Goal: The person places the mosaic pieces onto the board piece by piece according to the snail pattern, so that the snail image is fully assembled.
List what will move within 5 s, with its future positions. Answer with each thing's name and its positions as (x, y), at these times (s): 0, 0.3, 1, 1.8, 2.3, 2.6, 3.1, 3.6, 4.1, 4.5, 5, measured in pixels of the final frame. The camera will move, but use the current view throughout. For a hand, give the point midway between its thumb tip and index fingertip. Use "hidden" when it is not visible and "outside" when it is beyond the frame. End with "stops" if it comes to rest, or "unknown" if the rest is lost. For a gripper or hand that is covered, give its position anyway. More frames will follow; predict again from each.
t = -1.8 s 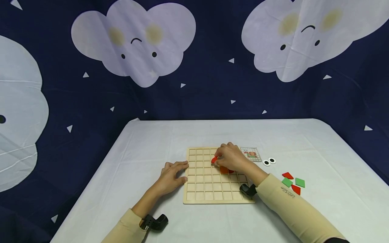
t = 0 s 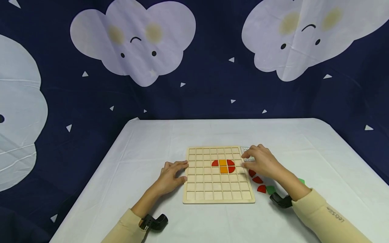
red quarter-circle tile: (257, 180) (257, 180) (256, 180) (257, 180) (255, 176) (240, 171) (220, 167) (215, 167) stops
right hand: (243, 162) (252, 166) (259, 179) (259, 182) (256, 178) (243, 173) (222, 169) (218, 170) (217, 172) (219, 171) (220, 169)

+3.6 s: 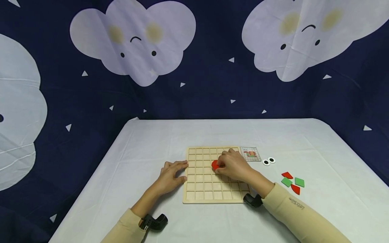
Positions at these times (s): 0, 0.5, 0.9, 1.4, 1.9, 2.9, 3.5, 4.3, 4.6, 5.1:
green square tile: hidden hidden hidden hidden hidden (273, 191) (274, 191) (240, 178) (229, 176) (225, 176)
right hand: (217, 170) (217, 172) (219, 171) (219, 169) (231, 166) (272, 190) (275, 193) (241, 179) (230, 178) (226, 179)

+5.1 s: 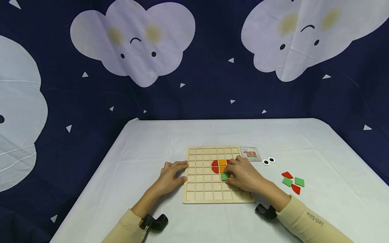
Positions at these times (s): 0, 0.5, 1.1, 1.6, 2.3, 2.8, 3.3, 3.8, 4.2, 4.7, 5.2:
red quarter-circle tile: (265, 191) (265, 191) (265, 191) (265, 191) (262, 189) (259, 187) (256, 184) (239, 176) (234, 175) stops
right hand: (226, 179) (226, 180) (239, 173) (263, 179) (265, 188) (259, 189) (256, 185) (239, 177) (234, 177) stops

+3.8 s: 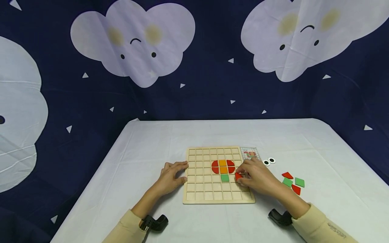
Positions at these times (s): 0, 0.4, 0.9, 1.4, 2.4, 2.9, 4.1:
green square tile: (300, 182) (300, 182) (300, 182) (300, 182) (300, 182) (300, 182) (284, 176)
right hand: (239, 178) (233, 178) (233, 179) (233, 180) (288, 177) (303, 184) (285, 178)

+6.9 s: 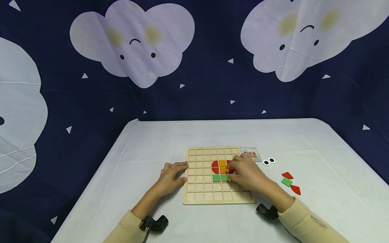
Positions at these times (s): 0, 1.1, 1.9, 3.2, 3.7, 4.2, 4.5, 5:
red quarter-circle tile: (251, 173) (251, 173) (252, 172) (214, 174) (208, 177) stops
right hand: (228, 175) (257, 177) (254, 173) (217, 178) (210, 181) (210, 181) (211, 180) (236, 176)

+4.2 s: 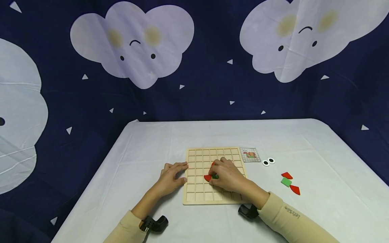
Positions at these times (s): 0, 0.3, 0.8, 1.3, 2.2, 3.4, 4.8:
green square tile: (286, 182) (286, 182) (286, 182) (286, 182) (287, 182) (234, 170) (207, 171)
right hand: (210, 181) (210, 180) (236, 176) (271, 177) (290, 185) (237, 172) (208, 173)

